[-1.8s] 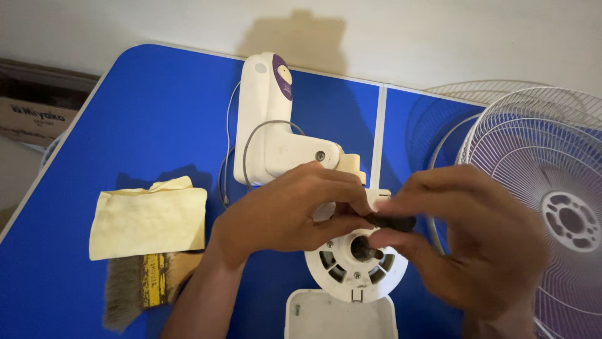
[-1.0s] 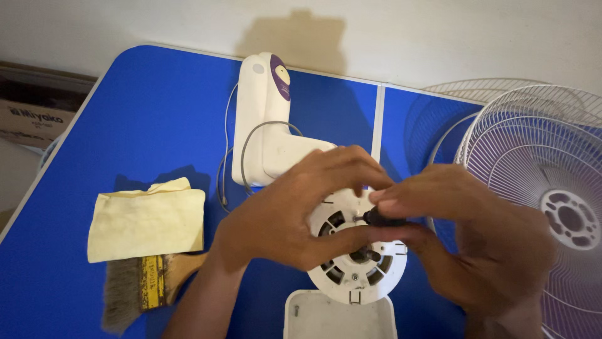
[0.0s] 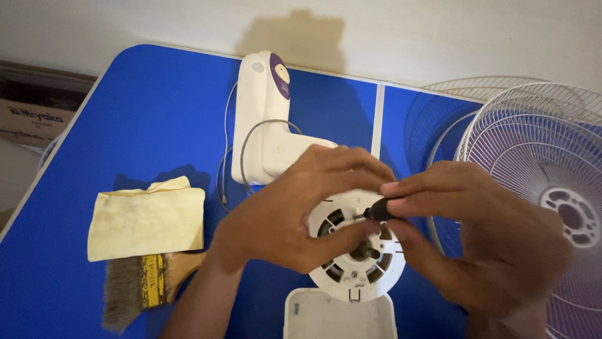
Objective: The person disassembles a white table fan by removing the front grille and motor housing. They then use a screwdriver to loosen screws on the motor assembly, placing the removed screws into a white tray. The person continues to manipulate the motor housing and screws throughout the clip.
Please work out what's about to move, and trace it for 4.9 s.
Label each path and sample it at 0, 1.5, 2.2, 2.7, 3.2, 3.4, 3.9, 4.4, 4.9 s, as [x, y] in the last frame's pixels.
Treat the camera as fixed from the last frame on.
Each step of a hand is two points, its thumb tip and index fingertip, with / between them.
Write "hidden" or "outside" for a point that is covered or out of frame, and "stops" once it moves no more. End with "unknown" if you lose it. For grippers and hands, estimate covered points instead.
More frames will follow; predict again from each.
black-handled screwdriver: [379, 210] [378, 210] [391, 208] [395, 204] [391, 211] stops
left hand: [366, 238]/[386, 203] [381, 227]/[359, 206] [379, 225]/[373, 204] [383, 223]/[375, 201] [380, 231]/[385, 210] [378, 226]/[378, 202] [379, 228]/[373, 206] stops
right hand: [392, 221]/[407, 199] [374, 221]/[414, 181] [377, 214]/[404, 187] [377, 206]/[406, 174] [380, 226]/[411, 180] [385, 217]/[408, 188] [379, 216]/[412, 181] [381, 213]/[415, 175] [375, 217]/[405, 171]

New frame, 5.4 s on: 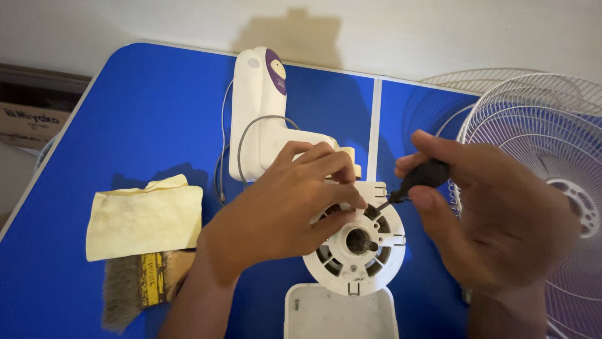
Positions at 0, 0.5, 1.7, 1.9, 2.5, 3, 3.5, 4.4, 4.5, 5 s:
black-handled screwdriver: [414, 183] [412, 181] [394, 186] [386, 188] [380, 196] [384, 188] [401, 184] [413, 180] stops
left hand: [354, 222]/[358, 214] [358, 213]/[369, 201] [341, 207]/[363, 197] [345, 207]/[364, 193] [340, 209]/[364, 199] [357, 222]/[358, 207] [347, 222]/[364, 209] [363, 210]/[371, 200] [352, 222]/[367, 208] [341, 219]/[360, 212]
right hand: [414, 182]/[433, 134] [410, 181]/[428, 136] [396, 192]/[409, 148] [389, 193]/[402, 156] [383, 204]/[400, 157] [386, 204]/[403, 157] [409, 199]/[427, 148] [422, 185]/[449, 136] [424, 184]/[451, 134] [420, 182]/[444, 134]

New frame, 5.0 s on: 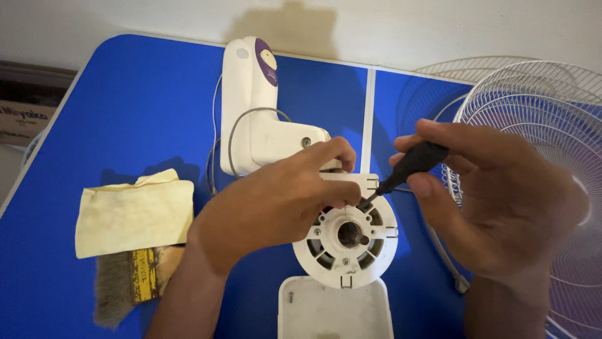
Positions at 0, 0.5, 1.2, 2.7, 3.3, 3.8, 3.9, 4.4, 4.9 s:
black-handled screwdriver: [404, 169] [414, 169] [414, 167] [421, 279] [410, 284] [459, 244] [466, 225] [361, 208] [352, 223]
small metal screw: [345, 206] hidden hidden hidden hidden [286, 301] stops
left hand: [335, 212]/[354, 205] [331, 208]/[367, 206] [336, 216]/[371, 207] [284, 311]/[286, 306] [295, 290]/[295, 278] [268, 272]/[267, 260] [267, 259]/[270, 245] [296, 200]/[307, 188] [318, 176]/[342, 170]
right hand: [414, 173]/[437, 123] [426, 168]/[450, 119] [424, 169]/[448, 119] [444, 288]/[430, 262] [416, 289]/[439, 268] [515, 261]/[493, 229] [533, 238]/[502, 204] [364, 219]/[375, 177] [352, 230]/[369, 195]

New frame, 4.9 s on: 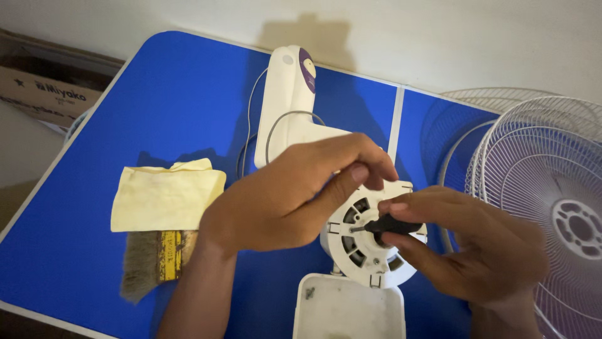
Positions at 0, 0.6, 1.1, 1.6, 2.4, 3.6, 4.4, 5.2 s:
black-handled screwdriver: [388, 224] [384, 227] [375, 233] [373, 235] [385, 209] hidden [389, 226] [375, 227]
white fan body with motor housing: [373, 237] [373, 237] [373, 237] [373, 226] [377, 215] [370, 227] stops
left hand: [364, 176]/[386, 173] [363, 242]/[375, 226] [367, 248]/[359, 226] [320, 293]/[395, 179] [338, 265]/[394, 158] [339, 267]/[398, 164] stops
right hand: [386, 231]/[407, 199] [379, 239]/[398, 206] [380, 247]/[392, 220] [364, 248]/[384, 216] [378, 220]/[402, 190] [394, 210]/[366, 216] [399, 210]/[373, 211] [356, 245]/[368, 204]

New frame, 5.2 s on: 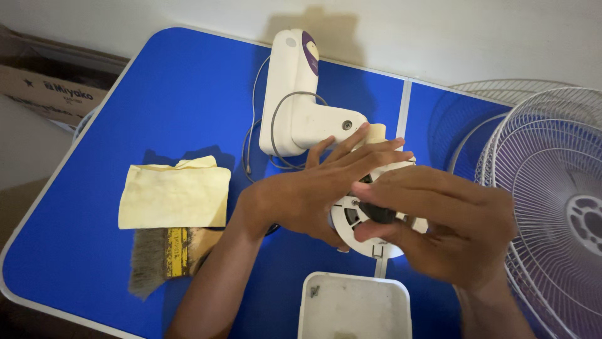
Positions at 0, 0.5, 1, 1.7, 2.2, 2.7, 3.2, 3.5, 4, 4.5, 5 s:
black-handled screwdriver: [378, 212] [396, 209] [378, 205] [377, 203] [388, 204] [369, 217] [374, 201] [379, 206] [379, 201] [386, 204] [375, 197]
left hand: [339, 257]/[405, 157] [338, 257]/[400, 154] [353, 195]/[372, 187] [360, 189]/[366, 191] [357, 201]/[378, 195] [355, 203]/[361, 191] [357, 202]/[357, 187] [369, 218]/[359, 190] [367, 212]/[356, 190] [364, 214]/[373, 199] [369, 220]/[364, 191]
right hand: [359, 230]/[371, 188] [407, 198]/[376, 195] [382, 195]/[380, 188] [376, 212]/[372, 180] [371, 198]/[375, 191] [363, 207]/[344, 204] [365, 202]/[381, 179] [380, 194]/[380, 188] [359, 213]/[382, 174] [373, 201]/[379, 180] [363, 198]/[376, 173]

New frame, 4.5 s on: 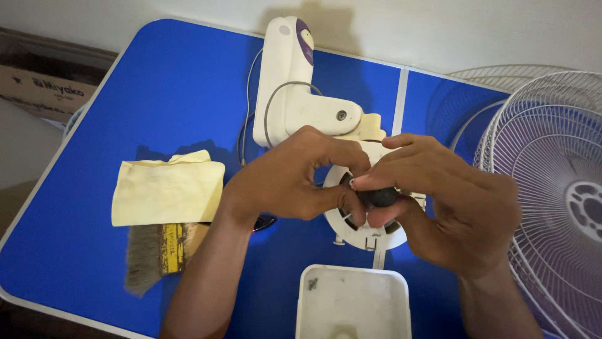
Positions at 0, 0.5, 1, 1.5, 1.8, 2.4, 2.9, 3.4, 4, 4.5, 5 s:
black-handled screwdriver: [380, 196] [369, 189] [370, 198] [369, 198] [372, 204] [376, 198] [372, 203] [367, 192] [374, 178] [367, 185] [370, 185]
left hand: [358, 207]/[368, 192] [364, 213]/[358, 184] [355, 189]/[364, 184] [353, 190]/[361, 178] [355, 194]/[365, 194] [353, 194]/[362, 185] [362, 199]/[361, 184] [360, 221]/[357, 187] [362, 205]/[371, 185] [362, 206]/[374, 177] [371, 208]/[354, 180]
right hand: [367, 194]/[372, 172] [356, 191]/[369, 165] [378, 179]/[359, 175] [352, 202]/[363, 174] [369, 188]/[357, 188] [352, 203]/[370, 179] [386, 177]/[362, 195] [351, 206]/[370, 172] [376, 182]/[379, 154] [374, 194]/[375, 175] [363, 202]/[373, 174]

